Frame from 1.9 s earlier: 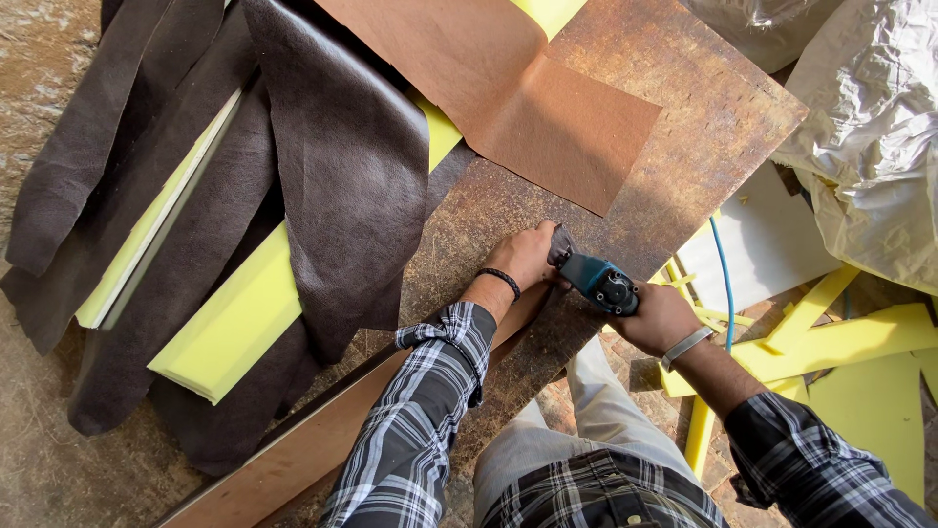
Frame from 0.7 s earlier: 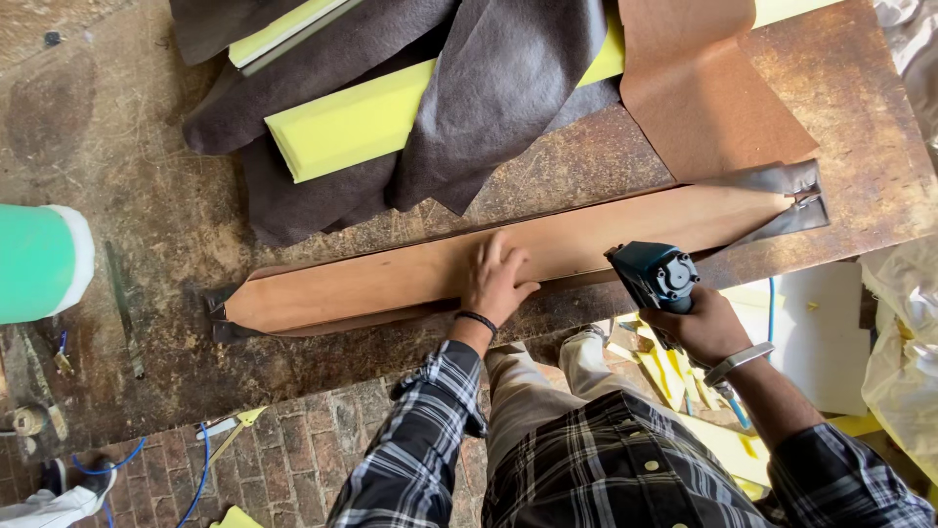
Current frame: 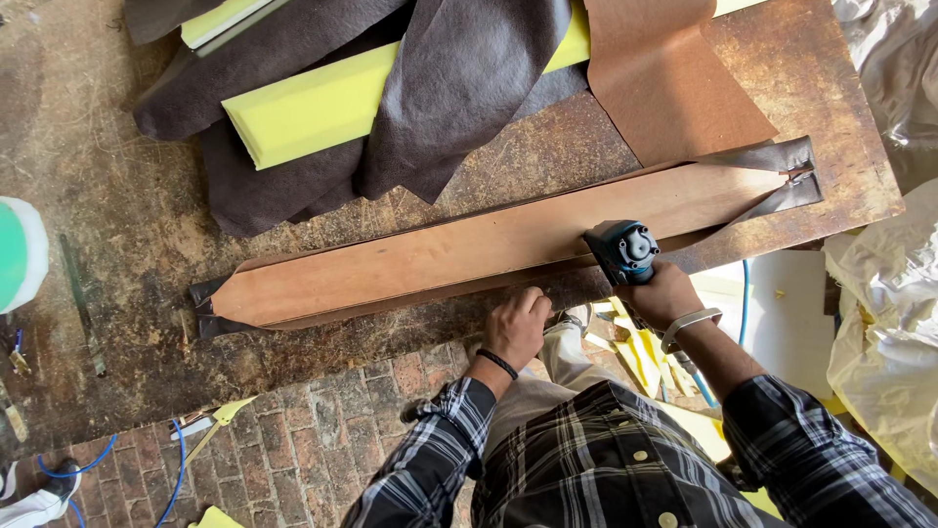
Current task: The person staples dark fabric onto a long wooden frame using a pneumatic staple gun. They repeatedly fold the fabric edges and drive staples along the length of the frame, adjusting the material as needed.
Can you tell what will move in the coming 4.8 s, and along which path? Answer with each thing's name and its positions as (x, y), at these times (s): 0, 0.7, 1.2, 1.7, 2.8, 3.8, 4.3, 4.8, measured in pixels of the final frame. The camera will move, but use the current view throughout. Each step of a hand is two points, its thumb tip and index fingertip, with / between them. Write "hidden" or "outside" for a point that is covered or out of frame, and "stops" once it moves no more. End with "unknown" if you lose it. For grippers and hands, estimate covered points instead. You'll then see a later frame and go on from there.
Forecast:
blue pneumatic staple gun: (624, 255) (687, 251) (635, 277) (635, 274) (629, 279) (618, 191) (612, 182) (612, 182)
long wooden frame wrapped in dark fabric: (506, 242) (500, 245) (498, 241) (516, 233) (506, 229) (513, 229) (487, 233) (458, 231)
left hand: (542, 310)/(541, 304) (546, 243)/(532, 216) (548, 216)/(530, 206) (549, 216)/(539, 200) (572, 247)/(561, 204) (461, 243)/(447, 216) (389, 243)/(377, 227) (368, 236)/(359, 228)
right hand: (617, 292)/(628, 285) (645, 275)/(654, 281) (582, 271)/(613, 294) (589, 269)/(608, 286) (620, 307)/(644, 288) (606, 229)/(608, 185) (401, 282)/(402, 304) (380, 343)/(374, 367)

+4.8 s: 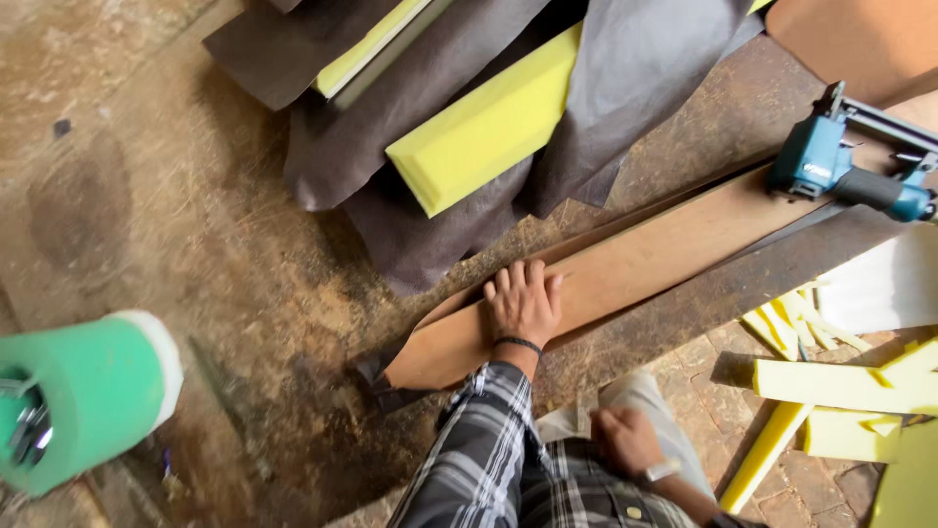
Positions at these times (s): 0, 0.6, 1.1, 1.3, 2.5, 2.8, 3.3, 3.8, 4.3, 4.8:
blue pneumatic staple gun: (847, 161) (847, 161) (847, 161) (847, 161) (610, 308) (616, 299) (737, 307) (844, 276) (878, 191) (885, 185)
long wooden frame wrapped in dark fabric: (667, 246) (667, 233) (688, 220) (679, 217) (656, 224) (657, 225) (692, 221) (676, 217) (748, 183) (714, 203)
left hand: (554, 274)/(534, 267) (548, 260)/(535, 256) (559, 309)/(540, 239) (563, 306)/(542, 244) (558, 303)/(539, 242) (560, 300)/(541, 241) (597, 251)/(583, 216) (666, 175)/(661, 173) (691, 264)/(665, 257) (648, 271)/(676, 249)
right hand: (587, 381)/(586, 407) (576, 316)/(571, 339) (571, 281)/(563, 289) (639, 257)/(639, 246) (622, 325)/(624, 294) (622, 323)/(629, 293) (727, 334)/(743, 320) (823, 313)/(823, 250) (842, 222)/(853, 175) (829, 108)/(810, 121)

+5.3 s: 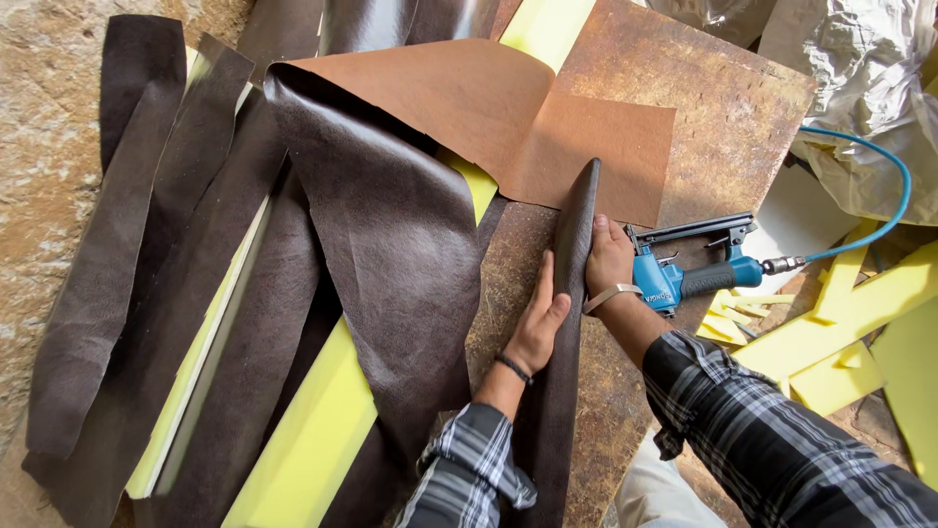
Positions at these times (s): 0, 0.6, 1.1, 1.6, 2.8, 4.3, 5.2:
blue pneumatic staple gun: (686, 268) (686, 268) (686, 259) (618, 185) (687, 200) (646, 228) (638, 229)
long wooden frame wrapped in dark fabric: (560, 359) (558, 355) (548, 354) (553, 342) (577, 329) (555, 330) (564, 335)
left hand: (563, 301)/(548, 254) (583, 247)/(551, 203) (566, 255)/(541, 194) (562, 257)/(539, 195) (587, 249)/(559, 215) (562, 279)/(535, 215) (575, 274)/(545, 203)
right hand: (604, 219)/(584, 226) (589, 215)/(578, 230) (682, 299)/(662, 238) (618, 214)/(646, 206) (602, 249)/(582, 264) (653, 242)/(648, 201) (658, 249)/(651, 208)

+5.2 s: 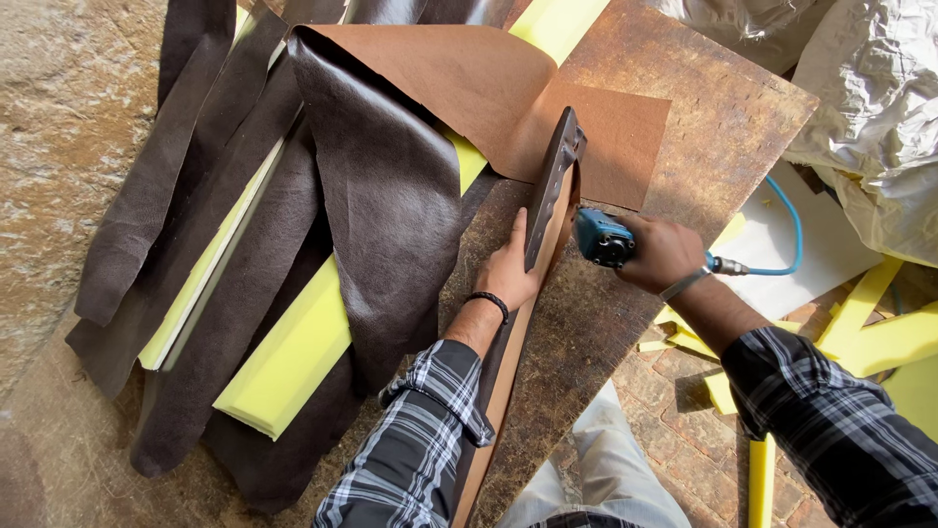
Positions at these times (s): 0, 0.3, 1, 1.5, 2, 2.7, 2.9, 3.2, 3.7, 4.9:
blue pneumatic staple gun: (607, 239) (662, 222) (662, 222) (662, 222) (622, 225) (593, 269) (624, 238) (666, 230) (666, 230) (622, 226)
long wooden frame wrapped in dark fabric: (516, 323) (550, 278) (543, 287) (530, 290) (531, 293) (526, 303) (538, 289) (554, 263) (552, 257) (531, 267)
left hand: (536, 269)/(517, 202) (580, 218)/(551, 165) (557, 288)/(531, 240) (537, 301)/(523, 243) (532, 283)/(517, 223) (535, 287)/(521, 220) (546, 273)/(529, 208) (590, 233)/(560, 180) (529, 287)/(530, 258) (523, 277)/(508, 220)
right hand: (614, 258)/(616, 220) (595, 257)/(598, 256) (577, 251)/(565, 262) (571, 256)/(576, 261) (604, 246)/(622, 230) (588, 288)/(602, 296) (620, 266)/(637, 243) (565, 288)/(557, 301) (572, 269)/(558, 278) (630, 261)/(639, 216)

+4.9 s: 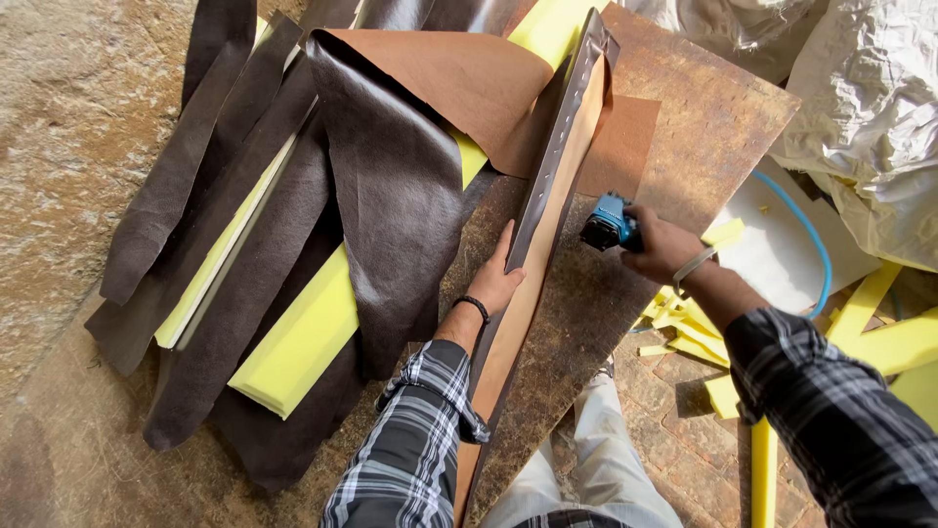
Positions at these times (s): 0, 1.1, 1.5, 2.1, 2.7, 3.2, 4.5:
blue pneumatic staple gun: (613, 224) (617, 222) (619, 236) (619, 236) (610, 238) (578, 265) (595, 307)
long wooden frame wrapped in dark fabric: (528, 264) (534, 225) (534, 265) (535, 245) (530, 250) (531, 236) (506, 291)
left hand: (520, 274)/(506, 220) (541, 245)/(521, 196) (521, 291)/(512, 263) (533, 297)/(510, 251) (514, 315)/(500, 259) (508, 316)/(494, 261) (485, 368)/(472, 309)
right hand: (621, 256)/(629, 215) (596, 253)/(610, 219) (548, 288)/(534, 297) (552, 282)/(538, 290) (583, 265)/(600, 227) (584, 288)/(600, 283) (483, 407)/(477, 411)

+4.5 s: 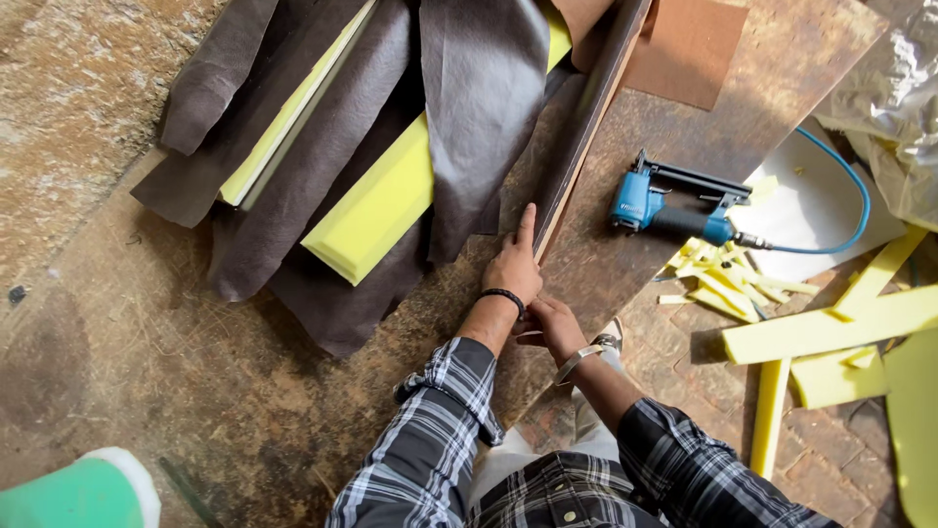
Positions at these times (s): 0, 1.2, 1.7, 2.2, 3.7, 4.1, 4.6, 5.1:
blue pneumatic staple gun: (674, 205) (674, 205) (660, 199) (556, 309) (550, 316) stops
long wooden frame wrapped in dark fabric: (564, 183) (513, 248) (519, 245) (517, 239) (495, 312) (481, 322) (492, 318) (486, 285)
left hand: (534, 264)/(528, 201) (491, 333)/(478, 285) (476, 357)/(466, 304) (468, 351)/(457, 298) (449, 405)/(447, 359) (424, 432)/(431, 380) (462, 423)/(451, 361) (437, 411)/(426, 357)
right hand: (531, 301)/(522, 307) (504, 322)/(497, 330) (628, 242)/(667, 179) (555, 321)/(574, 295) (483, 382)/(466, 390) (485, 382)/(476, 389) (493, 380)/(481, 387) (523, 343)/(543, 303)

